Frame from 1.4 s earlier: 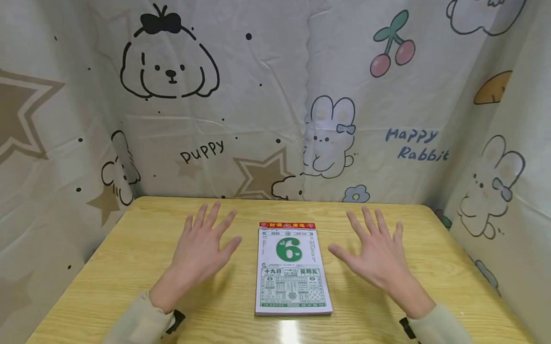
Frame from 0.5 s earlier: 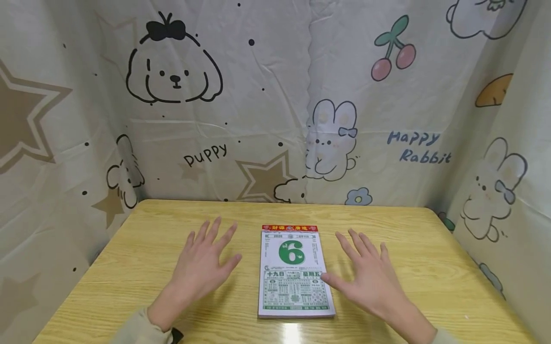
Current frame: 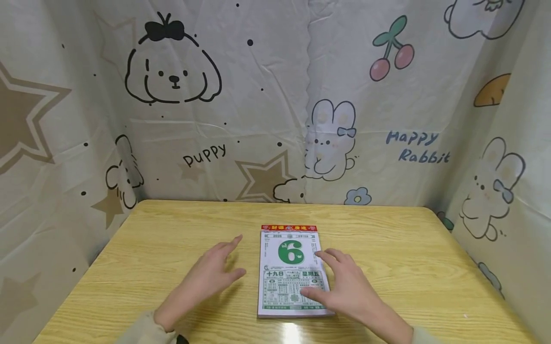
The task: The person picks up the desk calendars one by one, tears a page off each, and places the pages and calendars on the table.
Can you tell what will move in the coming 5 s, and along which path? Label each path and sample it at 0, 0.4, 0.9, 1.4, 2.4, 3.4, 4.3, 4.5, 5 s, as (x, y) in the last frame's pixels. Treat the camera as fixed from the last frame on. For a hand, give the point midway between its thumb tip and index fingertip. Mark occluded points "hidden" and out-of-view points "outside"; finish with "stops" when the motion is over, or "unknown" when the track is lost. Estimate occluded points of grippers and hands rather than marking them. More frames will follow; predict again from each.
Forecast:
calendar page with green 6: (293, 271) (293, 271) (293, 271) (293, 271) (293, 262) (304, 258) (310, 254) (312, 254) (311, 258)
left hand: (245, 250) (254, 255) (260, 263) (261, 263) (262, 266) (265, 261) (263, 261) (265, 261) (266, 258)
right hand: (306, 267) (294, 280) (290, 289) (291, 289) (308, 275) (313, 247) (322, 246) (326, 246) (322, 254)

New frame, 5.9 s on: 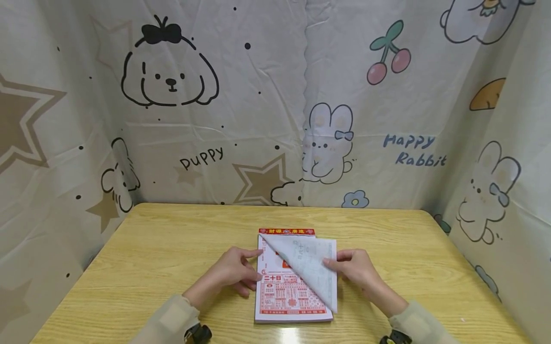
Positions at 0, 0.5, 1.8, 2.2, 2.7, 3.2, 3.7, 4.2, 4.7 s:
calendar page with green 6: (309, 263) (311, 263) (314, 261) (315, 261) (316, 257) (317, 253) (317, 259) (320, 257) (322, 257)
right hand: (323, 260) (326, 261) (329, 258) (329, 259) (330, 250) (334, 243) (334, 251) (341, 255) (342, 254)

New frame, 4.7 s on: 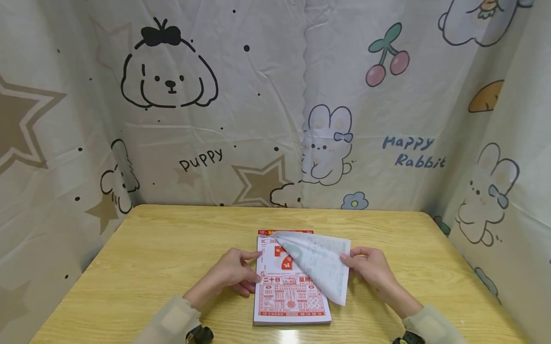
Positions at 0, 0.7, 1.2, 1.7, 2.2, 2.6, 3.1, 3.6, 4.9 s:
calendar page with green 6: (321, 259) (321, 260) (321, 260) (322, 264) (324, 264) (325, 263) (329, 263) (331, 264) (336, 253)
right hand: (341, 255) (340, 254) (340, 255) (343, 255) (345, 256) (347, 255) (353, 257) (356, 256) (365, 255)

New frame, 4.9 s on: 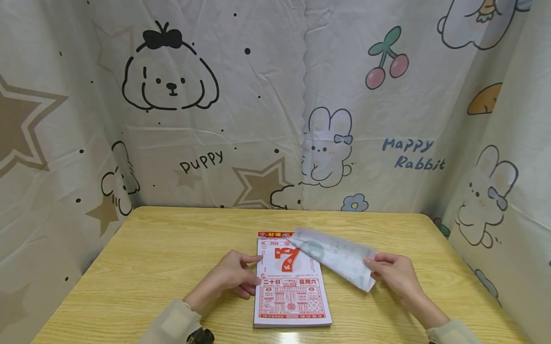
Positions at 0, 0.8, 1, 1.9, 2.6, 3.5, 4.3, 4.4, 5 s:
calendar page with green 6: (337, 255) (341, 247) (341, 245) (344, 243) (347, 242) (351, 242) stops
left hand: (263, 268) (263, 268) (263, 268) (263, 268) (263, 268) (263, 268) (263, 259) stops
right hand: (366, 257) (372, 257) (372, 257) (377, 255) stops

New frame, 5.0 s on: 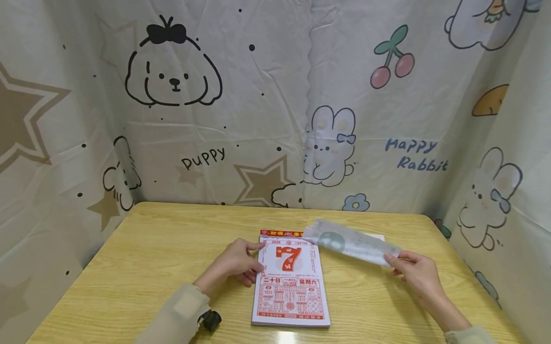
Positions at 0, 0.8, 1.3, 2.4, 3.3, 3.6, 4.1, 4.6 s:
calendar page with green 6: (353, 243) (355, 240) (355, 240) (358, 240) (361, 239) (361, 237) (386, 246) (394, 235)
right hand: (382, 256) (387, 255) (387, 253) (390, 252) (394, 249) (395, 247) (421, 248) (428, 243)

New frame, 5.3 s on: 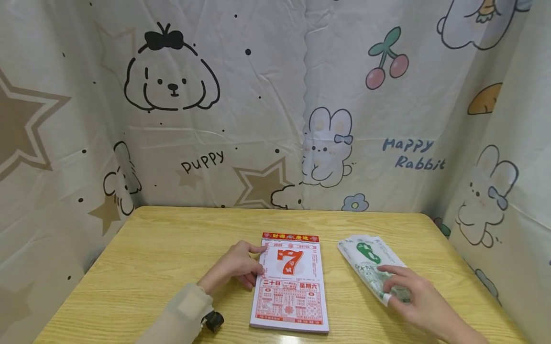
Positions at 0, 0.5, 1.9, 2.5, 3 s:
calendar page with green 6: (375, 268) (377, 280) stops
right hand: (382, 293) (370, 306) (356, 268) (357, 269) (345, 271)

